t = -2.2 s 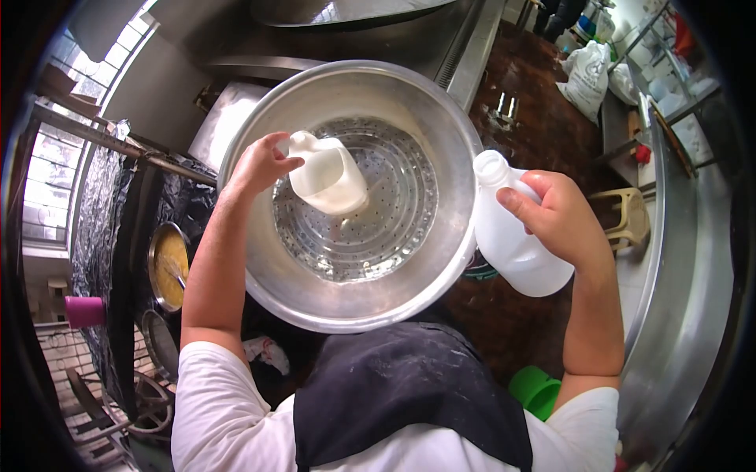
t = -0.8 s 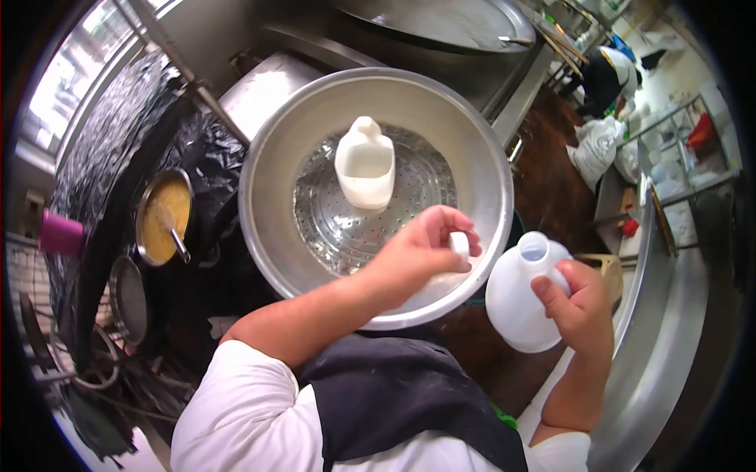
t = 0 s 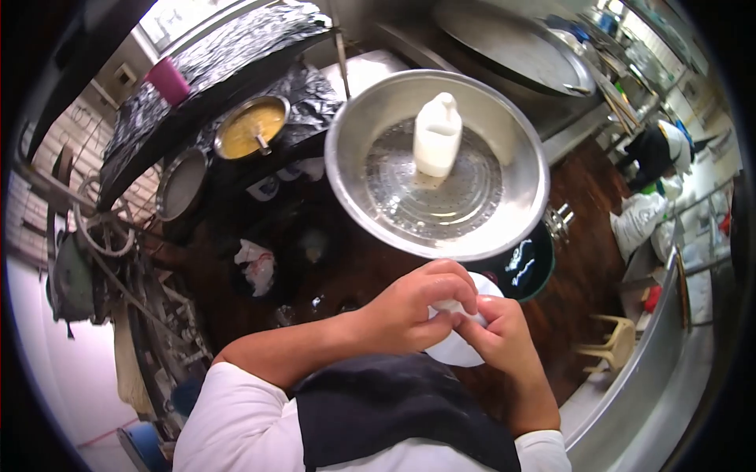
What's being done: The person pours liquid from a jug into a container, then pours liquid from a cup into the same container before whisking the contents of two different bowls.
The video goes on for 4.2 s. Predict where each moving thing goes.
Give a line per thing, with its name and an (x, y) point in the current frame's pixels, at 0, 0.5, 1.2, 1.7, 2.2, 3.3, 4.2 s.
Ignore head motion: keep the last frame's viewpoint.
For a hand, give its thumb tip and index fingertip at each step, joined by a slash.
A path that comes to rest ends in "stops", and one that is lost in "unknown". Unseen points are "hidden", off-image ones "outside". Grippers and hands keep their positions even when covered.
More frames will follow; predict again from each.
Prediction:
white plastic gallon jug: (461, 330) (290, 280) (234, 221) (239, 213) stops
small white jug cap: (450, 307) (263, 269) (223, 219) hidden hidden hidden hidden
pink plastic cup: hidden (481, 281) (481, 281) (481, 281) (481, 281) (497, 280) (343, 278)
left hand: (464, 311)/(476, 293) (275, 288)/(277, 251) (217, 324)/(215, 323) (225, 310)/(224, 306) (317, 265)/(319, 256) (403, 278)/(409, 286) (327, 265)/(344, 271)
right hand: (452, 316)/(458, 316) (285, 291)/(287, 284) (225, 219)/(232, 218) (236, 225)/(240, 223) (418, 298)/(415, 301) (499, 276)/(499, 272) (352, 269)/(352, 273)

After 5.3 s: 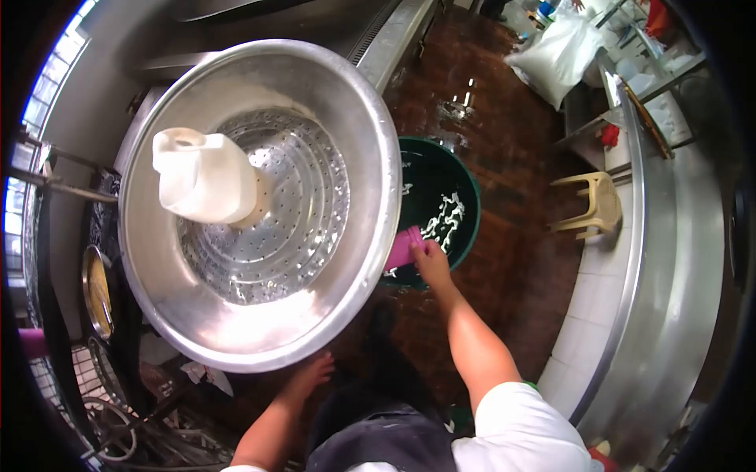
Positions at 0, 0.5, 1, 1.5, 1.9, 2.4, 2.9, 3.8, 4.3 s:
cut-open white plastic container with handle: (204, 177) (204, 177) (204, 177) (204, 177) (204, 180) (216, 193) (214, 203) stops
pink plastic cup: (404, 248) (401, 249) (414, 239) (446, 216) (373, 210) (241, 231) (191, 229) (165, 262) (158, 280)
left hand: (328, 351)/(327, 351) (252, 397)/(251, 402) (112, 348)/(108, 330) (136, 135)/(150, 117) (174, 131)/(187, 132) (174, 142)/(186, 148) (169, 154)/(186, 155) stops
right hand: (411, 242)/(416, 247) (402, 242)/(410, 245) (403, 243)/(401, 242) (451, 246)/(456, 241) (391, 280)/(408, 270) (234, 298)/(215, 279) (175, 269)/(176, 256) (131, 246)/(160, 240) (121, 238)/(156, 235)

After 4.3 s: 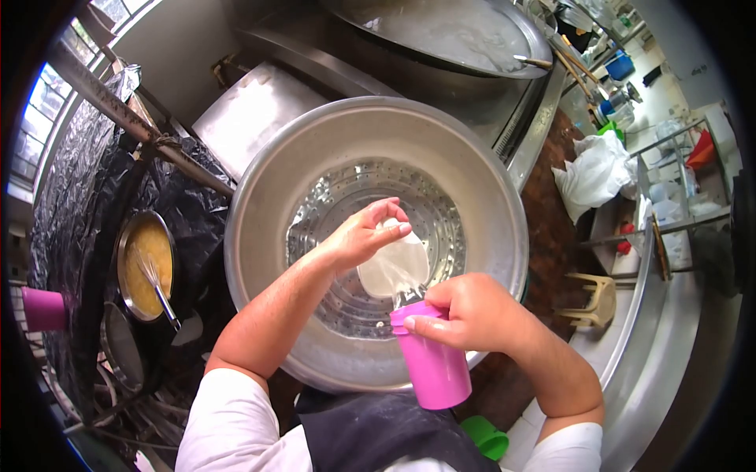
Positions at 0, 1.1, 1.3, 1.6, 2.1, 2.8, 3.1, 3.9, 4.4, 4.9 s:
cut-open white plastic container with handle: (392, 262) (393, 261) (392, 262) (390, 261) (386, 262) (393, 281) (378, 297) (152, 315) (169, 261) (192, 233)
pink plastic cup: (431, 355) (534, 308) (525, 297) (523, 312) (517, 354) hidden hidden hidden hidden hidden
left hand: (410, 227)/(406, 221) (410, 224)/(406, 219) (408, 224)/(404, 219) (407, 220)/(404, 204) (360, 290)/(330, 255) (281, 383)/(285, 374) (271, 382)/(276, 377) (208, 364)/(215, 361) (215, 379)/(223, 378) (218, 389)/(225, 389)
right hand: (413, 322)/(440, 321) (552, 293)/(555, 309) (537, 287)/(545, 287) (501, 253)/(506, 235) (390, 245)/(373, 219) (407, 258)/(427, 262) (414, 266)/(417, 272) (140, 290)/(150, 295) (160, 225)/(166, 227) (169, 170)/(177, 163)

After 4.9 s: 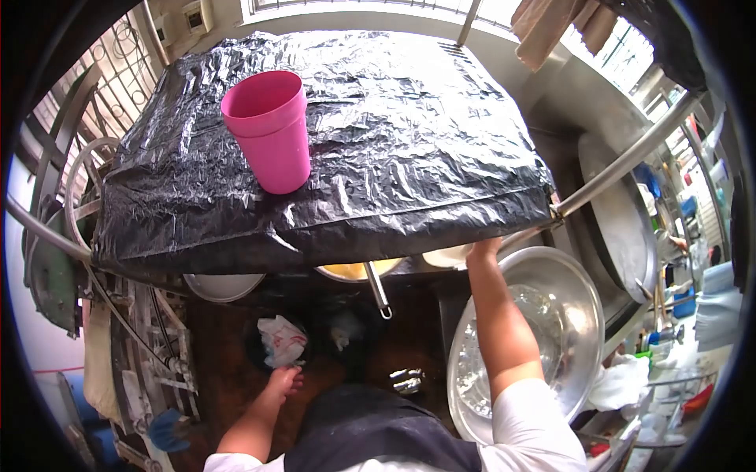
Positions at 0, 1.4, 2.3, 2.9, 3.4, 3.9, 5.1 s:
cut-open white plastic container with handle: (448, 255) (453, 232) stops
steel bowl of beaten eggs: (358, 269) (358, 269) (358, 269) (366, 256) (360, 273) (367, 293) (567, 387)
metal wire whisk: (376, 286) (391, 270) (394, 274) (389, 279) (376, 275) (370, 311) (508, 396)
left hand: (299, 366)/(299, 368) (336, 342)/(334, 344) (332, 275)/(337, 287) (344, 268)/(348, 259) (333, 288)/(337, 278) (328, 322)/(330, 310) (481, 396)/(482, 383)
right hand: (493, 209)/(486, 203) (407, 287)/(406, 290) (428, 296)/(415, 303) (412, 300)/(415, 291) (394, 296)/(415, 268) (407, 309)/(405, 305) (541, 407)/(539, 407)

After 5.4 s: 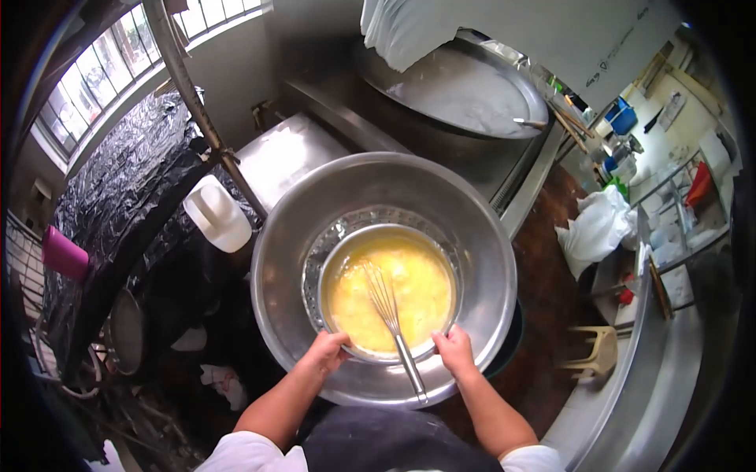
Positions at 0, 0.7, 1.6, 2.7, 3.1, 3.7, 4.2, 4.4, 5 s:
metal wire whisk: (396, 330) (396, 330) (426, 325) (430, 325) (422, 326) (452, 315) (434, 315) (428, 312) (443, 339)
right hand: (432, 330)/(435, 332) (430, 335)/(429, 338) (456, 352)/(452, 353) (465, 345)/(456, 336) (452, 347)/(446, 337) (494, 343)/(487, 332) (462, 337)/(461, 330) (458, 342)/(455, 328) (494, 359)/(486, 349)

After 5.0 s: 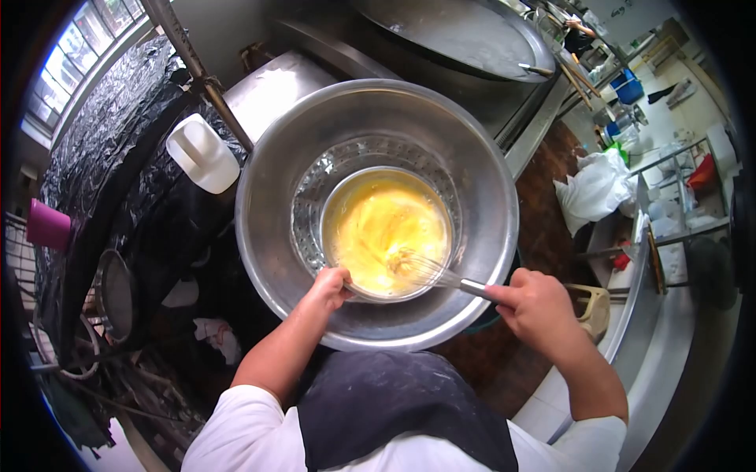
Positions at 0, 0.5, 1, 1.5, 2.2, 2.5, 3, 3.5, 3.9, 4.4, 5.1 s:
metal wire whisk: (446, 277) (411, 270) (413, 265) (447, 247) (424, 254) (446, 253) (424, 266) (416, 264) (466, 270) (429, 263) (455, 265)
right hand: (502, 303)/(494, 291) (448, 298)/(447, 298) (456, 288)/(452, 301) (492, 275)/(486, 261) (454, 277)/(450, 287) (491, 282)/(491, 273) (462, 287)/(460, 287) (453, 286)/(450, 298) (515, 300)/(517, 288) (465, 292)/(458, 295) (514, 292)/(511, 288)

